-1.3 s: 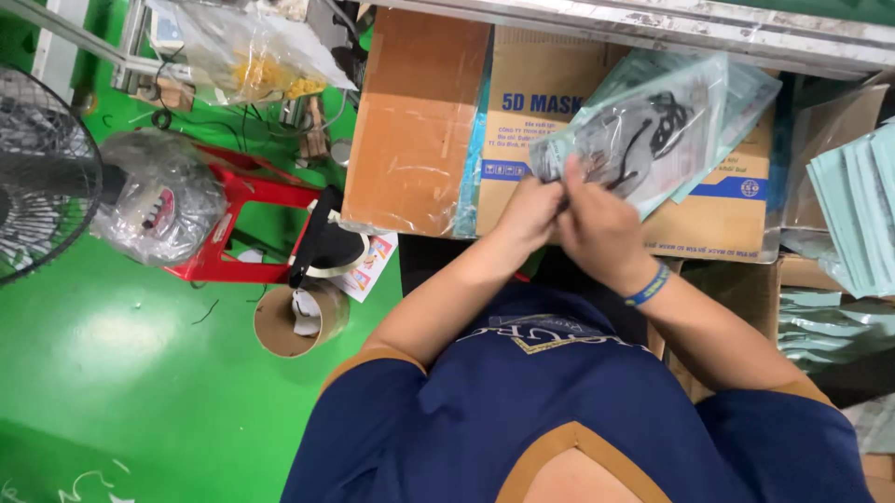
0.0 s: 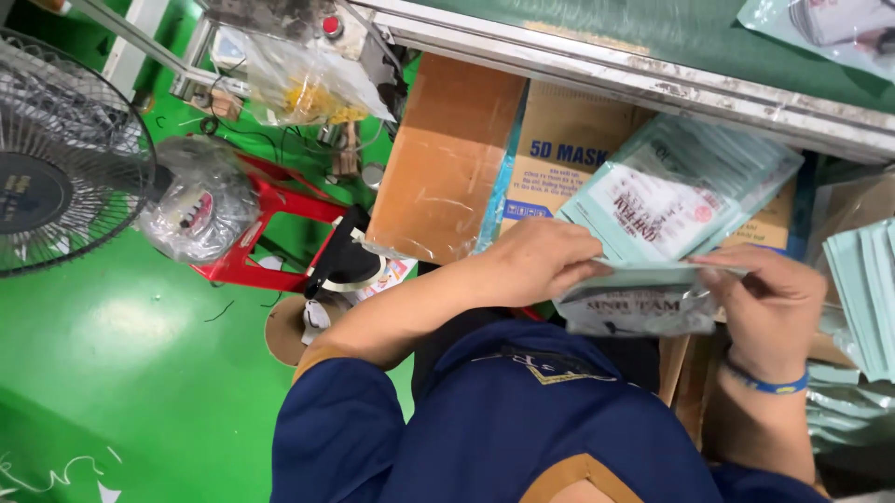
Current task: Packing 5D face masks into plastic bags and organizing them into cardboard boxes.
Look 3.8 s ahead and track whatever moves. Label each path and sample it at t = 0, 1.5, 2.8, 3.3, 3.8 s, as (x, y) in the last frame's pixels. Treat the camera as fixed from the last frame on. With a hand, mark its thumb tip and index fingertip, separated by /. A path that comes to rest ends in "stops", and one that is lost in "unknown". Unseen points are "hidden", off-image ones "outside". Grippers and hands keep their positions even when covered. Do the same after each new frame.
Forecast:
mint plastic bag of gray masks: (643, 296) outside hidden hidden hidden
stack of gray face masks: hidden (734, 30) (540, 197) (462, 202) (586, 268)
mint plastic mask bag: (660, 198) (660, 198) (660, 198) (660, 198) (677, 151)
left hand: (596, 271)/(584, 256) (734, 74)/outside (527, 211)/(520, 179) (467, 179)/(485, 161) (562, 253)/(581, 241)
right hand: (712, 262)/(699, 260) (651, 127)/(699, 85) (539, 211)/(537, 193) (621, 211)/(618, 199) (636, 213)/(641, 195)

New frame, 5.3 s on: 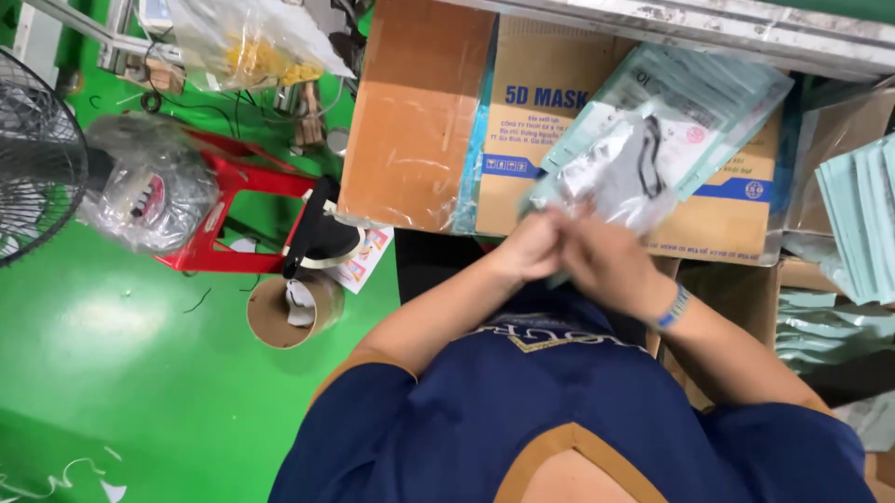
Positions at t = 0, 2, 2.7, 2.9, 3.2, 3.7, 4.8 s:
stack of gray face masks: (622, 170) outside hidden hidden hidden hidden hidden
mint plastic mask bag: (613, 175) outside hidden hidden hidden hidden hidden
stack of gray face masks: hidden outside (523, 127) (484, 125) (489, 159) (501, 173) (588, 232)
mint plastic mask bag: (682, 115) (682, 115) (682, 115) (682, 115) (682, 115) (682, 115) (660, 104)
left hand: (578, 210)/(597, 198) outside (517, 160)/(519, 124) (481, 161)/(473, 107) (480, 183)/(466, 126) (496, 188)/(483, 129) (556, 224)/(590, 193)
right hand: (569, 246)/(554, 214) (603, 69)/(647, 5) (548, 139)/(545, 82) (506, 163)/(516, 81) (505, 191)/(507, 117) (500, 189)/(509, 138) (610, 169)/(621, 161)

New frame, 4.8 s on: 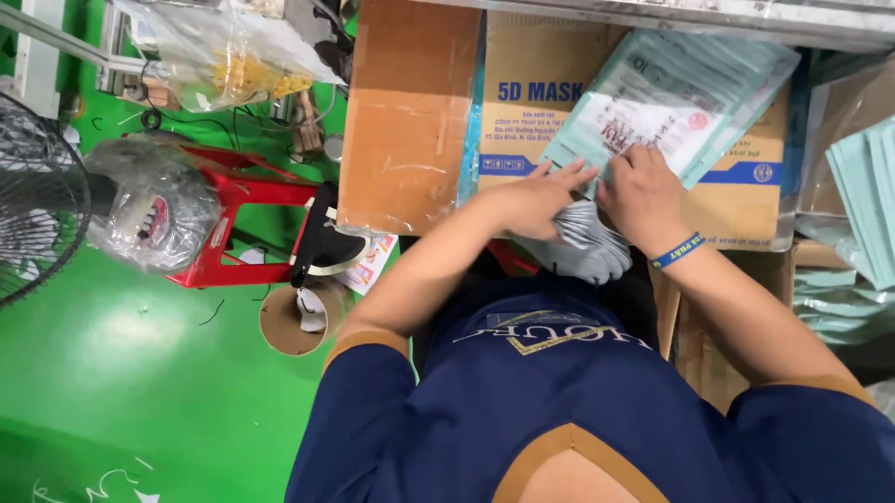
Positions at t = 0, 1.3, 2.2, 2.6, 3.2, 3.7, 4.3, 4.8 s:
stack of gray face masks: (585, 243) (581, 182) (595, 260) (571, 265) outside outside stops
mint plastic mask bag: (646, 117) (657, 174) (599, 250) (571, 255) outside outside stops
stack of gray face masks: hidden hidden hidden hidden hidden outside (546, 115) (466, 148)
left hand: (551, 238)/(584, 205) (553, 189)/(564, 164) (587, 262)/(591, 239) (549, 237)/(543, 214) outside outside (501, 124)/(472, 32) (466, 197)/(440, 116)
right hand: (602, 182)/(612, 173) (638, 159)/(619, 150) (589, 241)/(583, 207) (570, 234)/(567, 226) (765, 110)/(769, 96) (667, 96)/(661, 91) (561, 146)/(562, 127) (481, 189)/(479, 141)

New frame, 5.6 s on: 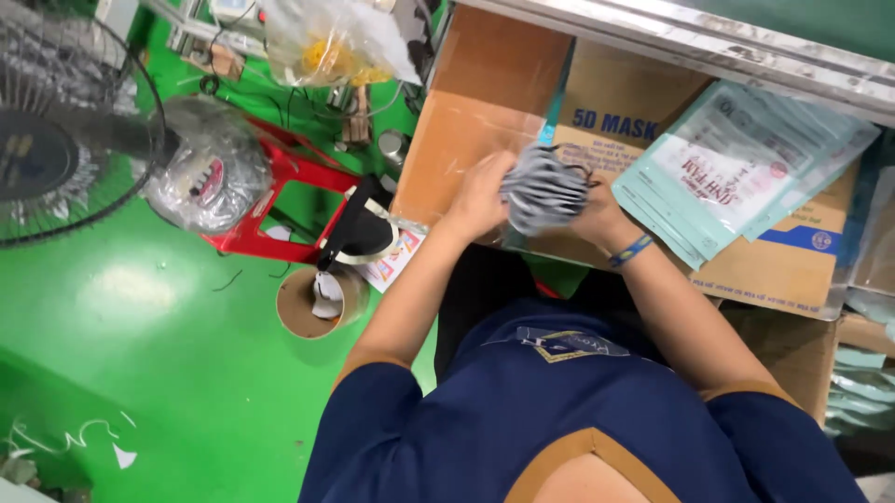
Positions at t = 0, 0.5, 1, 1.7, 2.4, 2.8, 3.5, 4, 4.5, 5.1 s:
stack of gray face masks: (545, 190) (518, 204) (624, 272) (641, 186) (631, 278) (627, 277) outside stops
mint plastic mask bag: (716, 175) (716, 175) (712, 153) (731, 170) (641, 267) (630, 266) outside stops
stack of gray face masks: hidden hidden hidden hidden hidden hidden hidden outside outside (646, 2)
left hand: (517, 191)/(516, 161) (505, 213)/(509, 179) (615, 263)/(633, 245) (622, 188)/(626, 172) (603, 257)/(608, 238) (593, 254)/(586, 248) (731, 27)/outside outside outside outside
right hand: (547, 202)/(552, 164) (659, 207)/(660, 199) (672, 189)/(678, 165) (625, 207)/(641, 159) (642, 252)/(640, 241) (647, 252)/(642, 245) unknown

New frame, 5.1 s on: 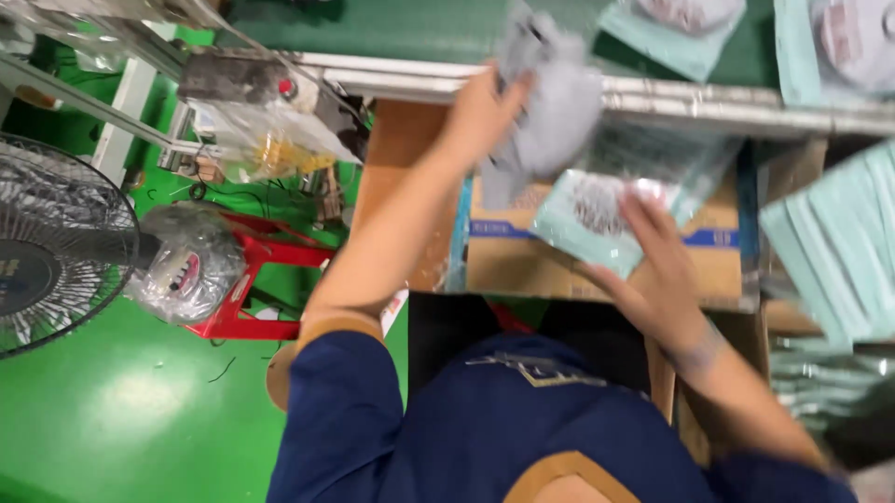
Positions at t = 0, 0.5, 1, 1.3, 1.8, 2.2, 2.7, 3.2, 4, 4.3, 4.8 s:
stack of gray face masks: (543, 105) (527, 285) (476, 256) (477, 260) (465, 245) (470, 244) (501, 244) (540, 302) (572, 300) (550, 243) (584, 252)
mint plastic mask bag: (622, 203) (622, 203) (622, 203) (622, 203) (622, 203) (622, 203) (622, 203) (612, 196) (607, 216) (641, 223) (581, 253)
left hand: (529, 79)/(514, 76) (525, 293)/(518, 235) (480, 285)/(469, 207) (484, 275)/(474, 222) (466, 265)/(469, 243) (466, 257)/(460, 212) (463, 308)/(466, 227) (513, 302)/(539, 247) (542, 298)/(560, 271) (544, 250)/(546, 232) (557, 274)/(572, 263)
right hand: (590, 271)/(617, 219) (544, 296)/(548, 265) (491, 282)/(487, 238) (485, 273)/(489, 231) (541, 218)/(538, 210) (480, 268)/(481, 239) (489, 283)/(482, 264) (583, 264)/(587, 259) (595, 223)/(578, 220) (581, 246)/(575, 223) (553, 300)/(550, 254)

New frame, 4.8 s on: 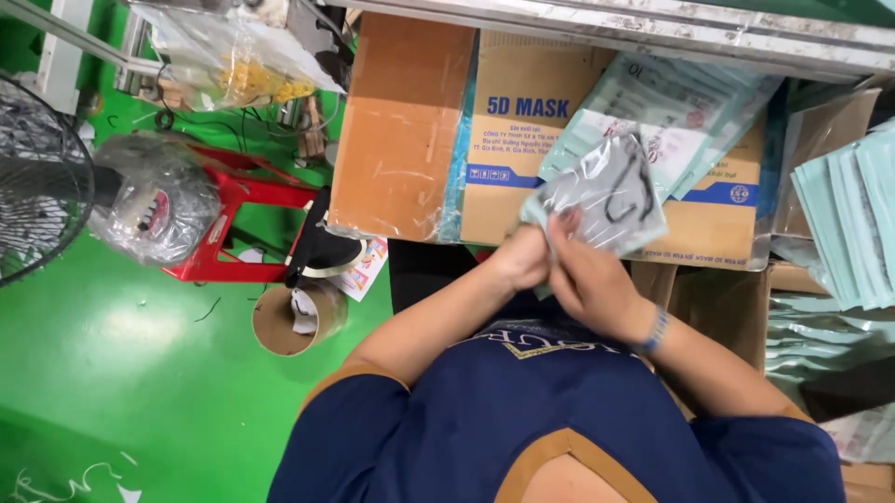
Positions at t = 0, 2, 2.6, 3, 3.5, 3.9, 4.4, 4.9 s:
stack of gray face masks: (608, 198) outside hidden hidden hidden hidden hidden hidden
mint plastic mask bag: (598, 198) (819, 25) (819, 25) (819, 25) (819, 25) (819, 25) hidden hidden
stack of gray face masks: hidden outside (569, 154) (489, 202) (502, 198) (543, 167) (480, 195) (577, 246)
left hand: (575, 223)/(590, 210) outside (550, 192)/(544, 108) (486, 226)/(479, 162) (491, 206)/(484, 157) (498, 258)/(491, 165) (462, 198)/(463, 155) (575, 246)/(592, 220)
right hand: (575, 252)/(575, 202) (625, 102)/(622, 90) (561, 194)/(586, 162) (494, 214)/(489, 168) (511, 206)/(525, 173) (519, 224)/(525, 182) (622, 178)/(627, 173) (627, 170)/(629, 142)

